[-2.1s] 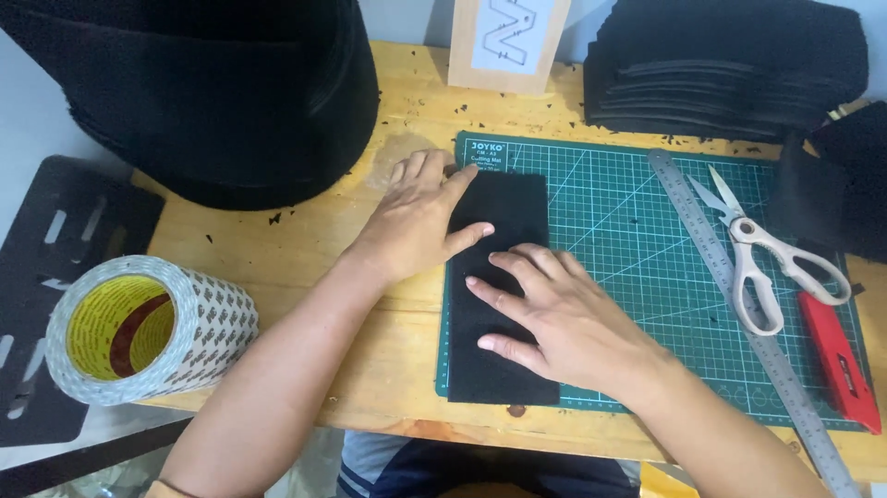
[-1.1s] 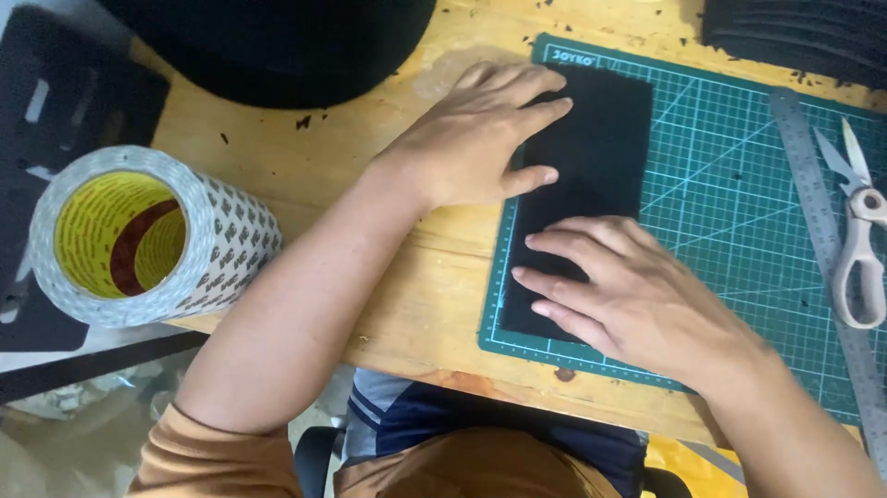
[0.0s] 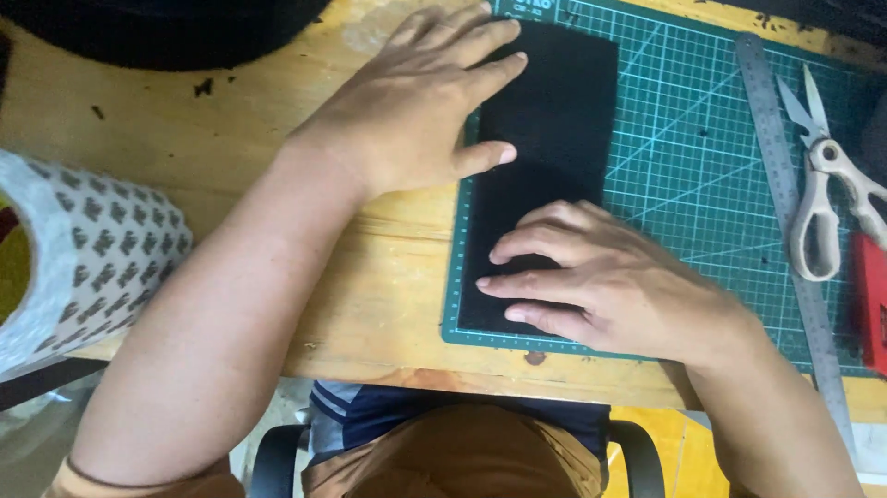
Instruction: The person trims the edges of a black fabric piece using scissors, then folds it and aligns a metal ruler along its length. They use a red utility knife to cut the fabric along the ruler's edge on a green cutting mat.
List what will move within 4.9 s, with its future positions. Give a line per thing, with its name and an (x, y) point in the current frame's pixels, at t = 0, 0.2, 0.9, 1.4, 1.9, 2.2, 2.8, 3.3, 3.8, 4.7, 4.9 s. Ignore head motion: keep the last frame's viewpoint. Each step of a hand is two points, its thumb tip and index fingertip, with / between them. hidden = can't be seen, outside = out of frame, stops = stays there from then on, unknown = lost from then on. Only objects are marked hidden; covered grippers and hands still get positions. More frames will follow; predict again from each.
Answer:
left hand: (507, 153)/(524, 56) (510, 155)/(526, 60) (509, 141)/(524, 61) (502, 136)/(524, 42) (501, 137)/(512, 43) (504, 137)/(512, 46) (504, 137)/(512, 42) (504, 132)/(513, 40) (504, 134)/(514, 42) (507, 135)/(513, 36) (517, 118)/(511, 37)
right hand: (509, 320)/(482, 292) (511, 320)/(483, 290) (514, 328)/(482, 294) (516, 333)/(466, 303) (514, 333)/(466, 306) stops

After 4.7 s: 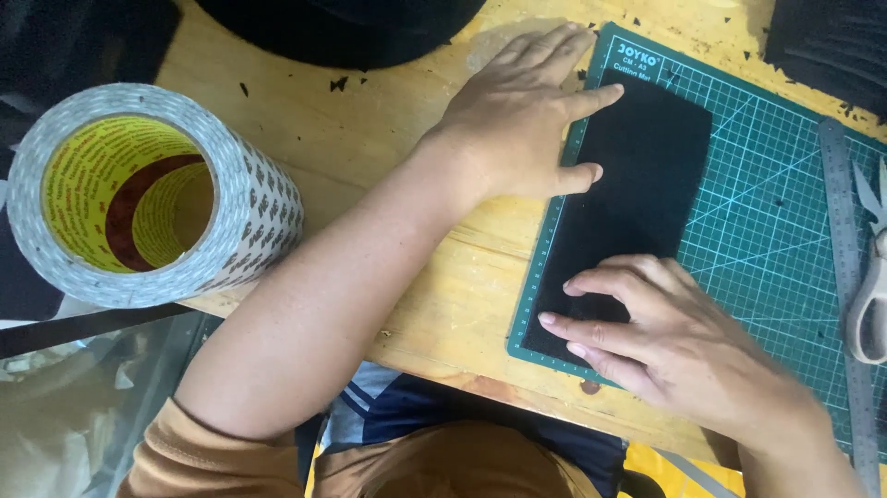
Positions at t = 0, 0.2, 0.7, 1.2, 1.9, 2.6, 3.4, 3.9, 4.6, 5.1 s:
metal ruler: (852, 321) (852, 321) (852, 321) (852, 321) (852, 321) (852, 321) (852, 321) (852, 321) (852, 321) (822, 344)
left hand: (602, 172)/(622, 85) (618, 160)/(620, 86) (631, 154)/(615, 85) (576, 177)/(672, 147) (659, 199)/(676, 144) (674, 203)/(698, 137) (664, 204)/(689, 135) (668, 203)/(689, 137) (678, 210)/(691, 138) (680, 211)/(691, 137)
right hand: (578, 359)/(542, 325) (580, 360)/(542, 327) (581, 358)/(544, 327) (584, 358)/(548, 328) (588, 363)/(555, 334) (596, 374)/(556, 324) (605, 379)/(558, 328) (535, 408)/(561, 325) (606, 490)/(647, 417) outside

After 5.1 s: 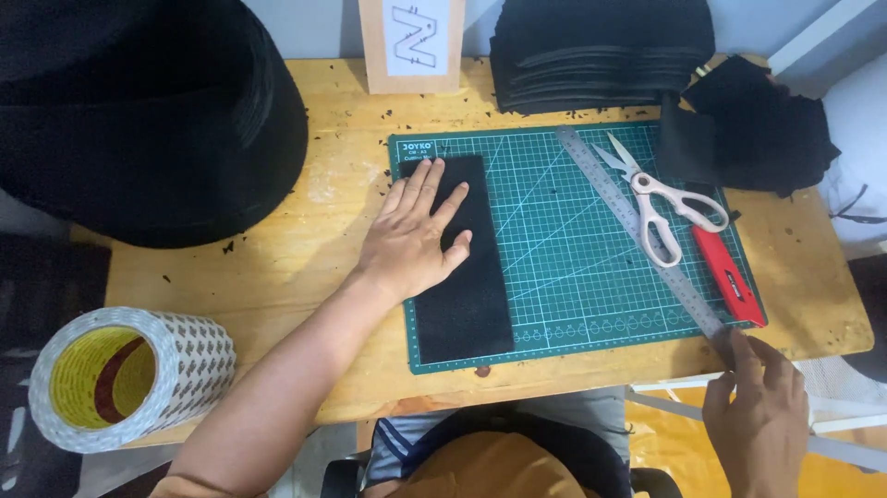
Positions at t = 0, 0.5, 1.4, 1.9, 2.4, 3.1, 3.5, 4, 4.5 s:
metal ruler: (663, 264) (654, 259) (531, 278) (500, 279) (482, 279) (475, 274) stops
right hand: (733, 378)/(736, 336) (737, 375)/(719, 337) (584, 398)/(573, 344) (524, 425)/(537, 337) (512, 426)/(515, 355) (500, 451)/(506, 373) (504, 446)/(508, 372) stops

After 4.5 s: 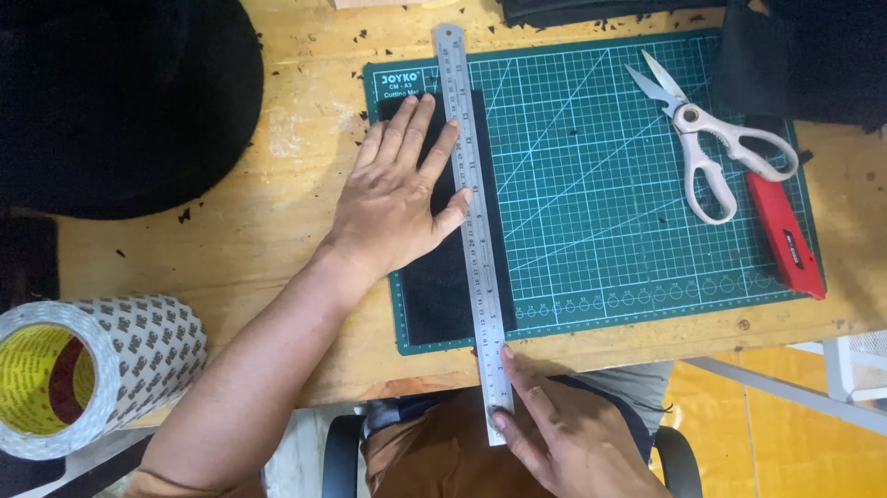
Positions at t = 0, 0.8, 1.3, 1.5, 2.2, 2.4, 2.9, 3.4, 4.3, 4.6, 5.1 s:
left hand: (472, 191)/(455, 118) (471, 191)/(456, 120) (472, 190)/(465, 121) (475, 196)/(465, 122) (486, 221)/(469, 123) (486, 221)/(466, 123) (486, 217)/(468, 123) (482, 219)/(470, 129) (487, 236)/(473, 134) stops
right hand: (503, 422)/(508, 349) (502, 419)/(507, 349) (502, 420)/(507, 350) (500, 418)/(506, 349) (500, 420)/(507, 348) (503, 408)/(504, 345) (498, 328)/(475, 292) (491, 333)/(473, 293) (401, 361)/(375, 324) (399, 357)/(388, 327) (408, 356)/(405, 332)

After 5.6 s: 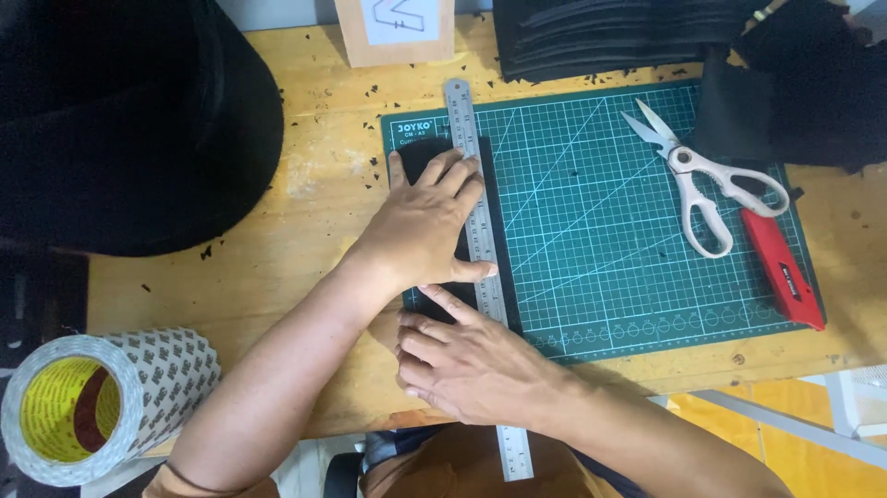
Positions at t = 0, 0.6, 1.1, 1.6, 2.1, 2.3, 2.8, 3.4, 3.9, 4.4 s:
right hand: (417, 389)/(413, 363) (410, 388)/(412, 362) (411, 416)/(396, 366) (564, 291)/(583, 228) (564, 290)/(583, 230) (563, 290)/(583, 229) (561, 290)/(582, 231) (562, 289)/(582, 232) (562, 297)/(582, 237) outside

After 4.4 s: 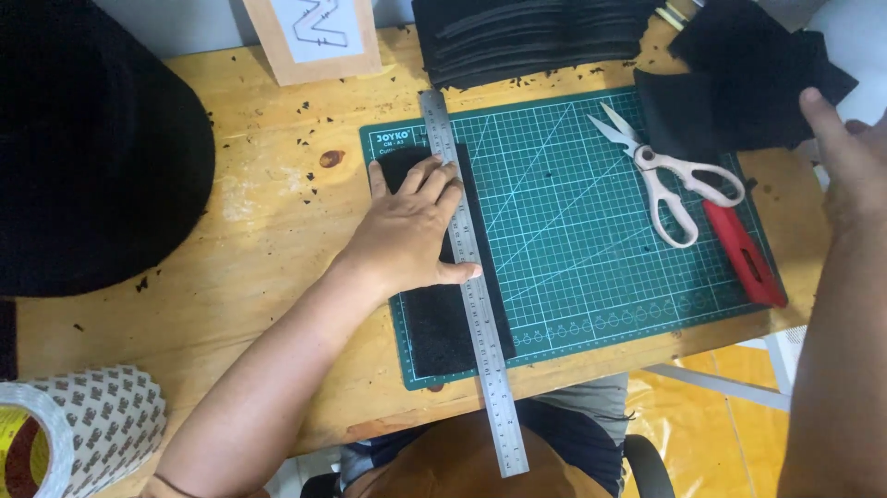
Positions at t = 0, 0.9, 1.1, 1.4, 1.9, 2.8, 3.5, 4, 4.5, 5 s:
red utility knife: (743, 253) (743, 253) (743, 253) (743, 253) (743, 253) (743, 253) (743, 253) (736, 252) (757, 270) (675, 275)
pile of black fabric scraps: (746, 83) (707, 41) (699, 44) (695, 59) stops
right hand: (809, 94)/(866, 94) (749, 14)/outside (765, 4)/outside (787, 47)/(783, 70) (498, 369)/(500, 315) (499, 445)/(493, 422) (632, 334)/(627, 331) (723, 261)/(752, 234) (759, 295)/(773, 266) (691, 284)/(673, 294)

